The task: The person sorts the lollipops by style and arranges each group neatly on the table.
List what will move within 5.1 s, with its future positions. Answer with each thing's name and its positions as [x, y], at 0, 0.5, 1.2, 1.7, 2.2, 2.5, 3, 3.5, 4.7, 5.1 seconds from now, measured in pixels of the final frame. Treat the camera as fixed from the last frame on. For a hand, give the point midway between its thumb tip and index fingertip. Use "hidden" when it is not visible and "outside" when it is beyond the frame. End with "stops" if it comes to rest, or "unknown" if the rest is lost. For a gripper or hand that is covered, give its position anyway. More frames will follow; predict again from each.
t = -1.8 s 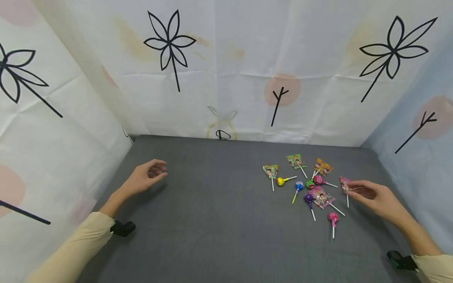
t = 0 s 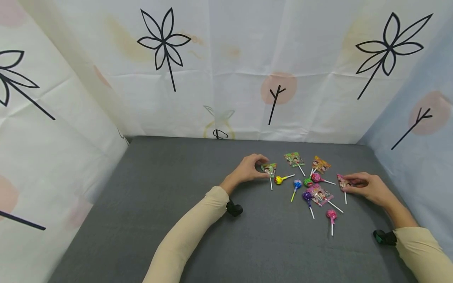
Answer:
green flat-packet lollipop: [270, 170] [271, 170] [271, 170] [272, 170] [271, 169] [269, 168] [266, 166] [243, 159] [189, 164] [187, 165]
left hand: [269, 170] [271, 171] [273, 171] [274, 172] [275, 172] [272, 171] [268, 168] [244, 161] [188, 165] [187, 167]

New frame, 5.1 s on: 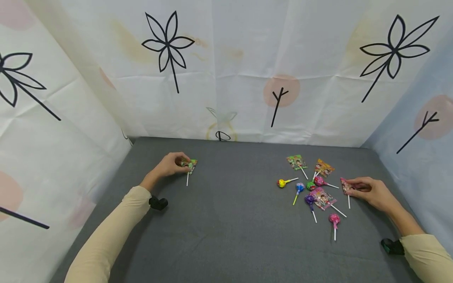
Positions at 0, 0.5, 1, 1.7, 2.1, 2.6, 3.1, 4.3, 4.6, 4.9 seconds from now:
pink flat-packet lollipop: [347, 186] [347, 186] [348, 186] [348, 186] [348, 185] [348, 186] [356, 184] [336, 169] [318, 168] [295, 170]
right hand: [348, 188] [348, 188] [348, 187] [347, 186] [348, 186] [348, 186] [354, 182] [335, 165] [318, 166] [295, 170]

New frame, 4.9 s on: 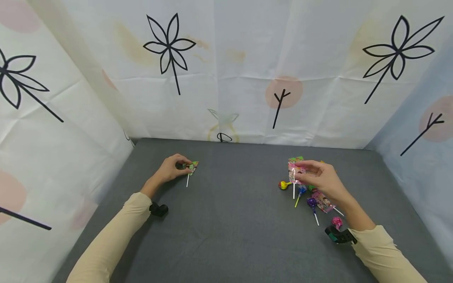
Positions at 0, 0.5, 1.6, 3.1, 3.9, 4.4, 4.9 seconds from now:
pink flat-packet lollipop: [297, 172] [270, 175] [229, 175] [205, 170] stops
right hand: [297, 172] [268, 175] [227, 173] [202, 167] [202, 166] [210, 165] [224, 162]

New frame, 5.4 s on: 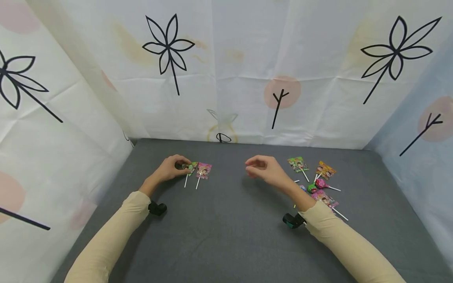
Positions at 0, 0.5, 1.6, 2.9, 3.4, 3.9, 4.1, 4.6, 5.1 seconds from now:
pink flat-packet lollipop: [325, 200] [325, 200] [325, 200] [323, 199] [323, 197] [325, 195] [327, 192] [323, 182] [311, 182]
right hand: [245, 168] [282, 180] [326, 192] [324, 197] [327, 196] [329, 193] [331, 191] [328, 182] [315, 179]

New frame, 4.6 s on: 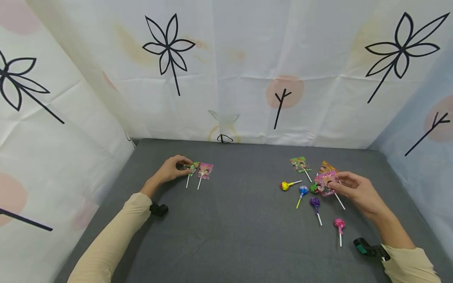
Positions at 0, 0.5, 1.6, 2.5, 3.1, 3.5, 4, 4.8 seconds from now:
pink flat-packet lollipop: [326, 182] [315, 183] [284, 181] [245, 176] [229, 173] [223, 172] [221, 172] [219, 173]
right hand: [332, 183] [318, 180] [287, 178] [246, 174] [229, 171] [222, 168] [220, 168] [219, 169]

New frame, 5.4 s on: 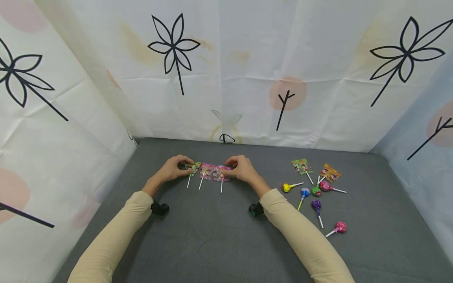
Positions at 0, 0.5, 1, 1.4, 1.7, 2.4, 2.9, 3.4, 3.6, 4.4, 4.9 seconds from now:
right hand: [222, 169] [237, 165] [258, 170] [285, 175] [304, 180] [337, 187] [340, 181] [333, 172] stops

